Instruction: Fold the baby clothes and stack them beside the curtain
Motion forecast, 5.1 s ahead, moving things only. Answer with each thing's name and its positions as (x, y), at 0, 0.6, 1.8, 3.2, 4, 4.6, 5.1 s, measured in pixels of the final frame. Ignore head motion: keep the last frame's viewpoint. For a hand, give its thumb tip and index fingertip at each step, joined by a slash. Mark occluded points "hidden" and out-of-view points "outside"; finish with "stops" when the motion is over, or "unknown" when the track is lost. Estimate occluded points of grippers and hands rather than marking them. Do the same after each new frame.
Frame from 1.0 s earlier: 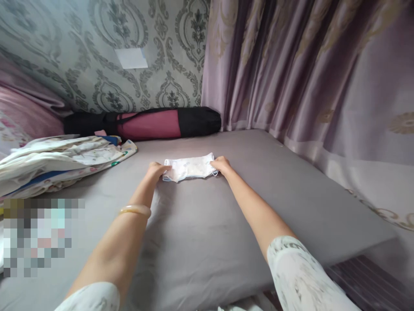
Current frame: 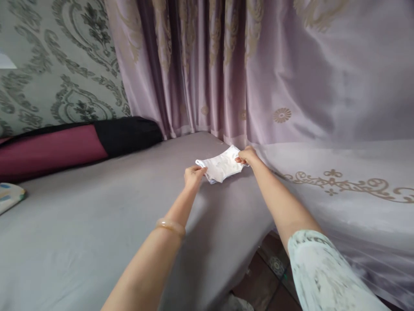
white baby garment with blue trim: (221, 165) (235, 164) (233, 168) (226, 166) stops
printed long-sleeved baby shirt: outside outside outside outside outside outside (16, 200)
left hand: (206, 168)/(205, 171) (224, 171)/(222, 172) (217, 180)/(215, 183) (103, 206)/(101, 209) outside outside (13, 167)/(28, 176)
right hand: (239, 156)/(237, 158) (246, 157)/(248, 155) (234, 157)/(238, 154) (217, 162)/(217, 159) (165, 191)/(162, 188) (166, 191)/(161, 188) (152, 188)/(147, 189)

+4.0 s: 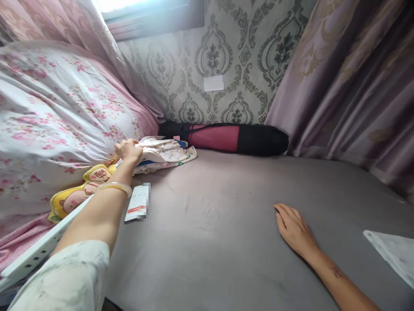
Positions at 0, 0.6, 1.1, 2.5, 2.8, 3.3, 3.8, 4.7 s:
printed long-sleeved baby shirt: (150, 148) (163, 143) (216, 167) (249, 197) (252, 200) (265, 187) (265, 188) (258, 188)
left hand: (143, 148)/(141, 147) (157, 128)/(159, 130) (222, 149)/(218, 155) (248, 182)/(245, 184) (249, 183)/(246, 181) (242, 188)/(240, 187) (241, 184)/(238, 182) (235, 172)/(232, 169)
right hand: (279, 215)/(272, 207) (279, 215)/(272, 207) (270, 203)/(263, 200) (263, 185)/(259, 181) (253, 184)/(252, 187) (283, 171)/(284, 174) (277, 171)/(277, 176) (282, 175)/(282, 178)

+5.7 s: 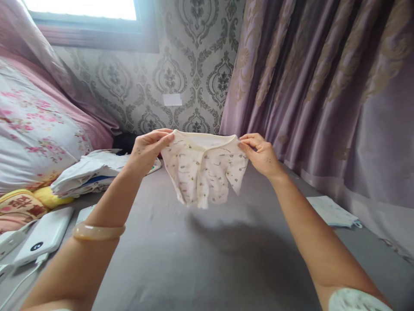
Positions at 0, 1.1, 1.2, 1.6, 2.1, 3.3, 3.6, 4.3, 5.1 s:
printed long-sleeved baby shirt: (203, 168) (207, 175) (206, 174) (204, 176) (201, 224) (201, 204) (201, 205) (200, 204) (200, 198)
left hand: (179, 143)/(178, 144) (190, 146)/(188, 151) (189, 145)/(188, 150) (178, 153)/(179, 148) (185, 176)/(179, 182) (189, 174)/(187, 176) (191, 174)/(189, 178) (189, 175)/(188, 174) (224, 184)/(226, 182)
right hand: (236, 146)/(233, 149) (232, 147)/(230, 152) (233, 147)/(230, 152) (240, 154)/(236, 157) (225, 178)/(224, 182) (218, 176)/(218, 178) (215, 174)/(215, 178) (217, 173)/(217, 178) (235, 187)/(237, 187)

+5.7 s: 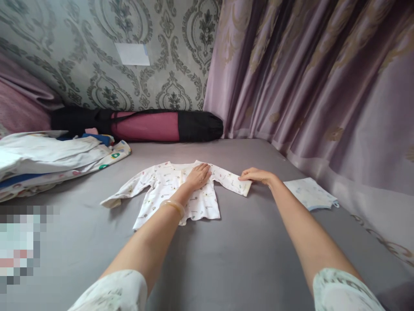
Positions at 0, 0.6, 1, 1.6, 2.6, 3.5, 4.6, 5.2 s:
left hand: (210, 173)/(210, 167) (213, 175)/(211, 166) (217, 179)/(212, 166) (205, 182)/(205, 169) (123, 195)/(111, 183) (133, 193)/(123, 196) (103, 179)/(101, 179) (141, 175)/(141, 169)
right hand: (238, 181)/(243, 182) (247, 170)/(246, 170) (249, 176)/(248, 175) (208, 174)/(209, 166) (177, 169)/(181, 161) (154, 173)/(160, 165) (151, 175)/(157, 165) (179, 163)/(184, 156)

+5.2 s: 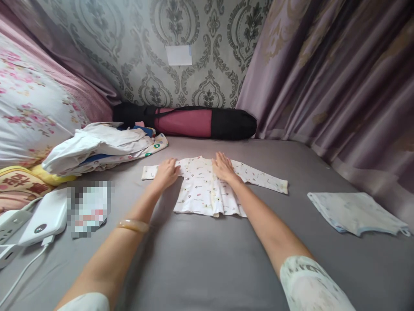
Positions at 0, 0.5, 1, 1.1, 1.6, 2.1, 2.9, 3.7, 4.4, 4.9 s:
left hand: (179, 167)/(178, 161) (198, 176)/(195, 168) (181, 192)/(175, 198) (182, 196)/(175, 203) (187, 198)/(179, 197) (187, 199)/(186, 199) (185, 202)/(182, 201) (212, 215)/(209, 215) (213, 217)/(219, 207) (221, 207)/(220, 211)
right hand: (212, 159)/(216, 153) (223, 170)/(228, 163) (247, 193)/(248, 200) (246, 199)/(250, 207) (248, 207)/(250, 203) (247, 205)/(247, 207) (250, 207)/(244, 202) (223, 206)/(219, 209) (225, 203)/(226, 188) (241, 189)/(238, 180)

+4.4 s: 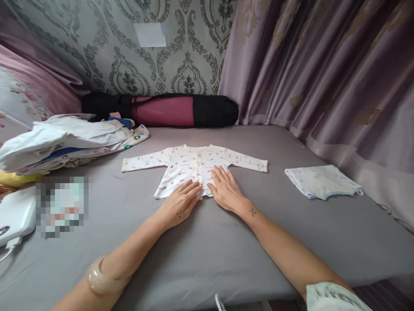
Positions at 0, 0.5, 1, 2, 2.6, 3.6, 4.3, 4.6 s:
left hand: (197, 197)/(204, 188) (204, 187)/(204, 191) (223, 168)/(225, 165) (223, 161)/(223, 161) (226, 161)/(226, 151) unknown
right hand: (209, 184)/(210, 171) (224, 169)/(222, 162) (235, 163)/(230, 164) (257, 160)/(255, 157) (260, 147)/(261, 148) (227, 134)/(227, 134) (199, 141)/(201, 145) (231, 134)/(228, 135)

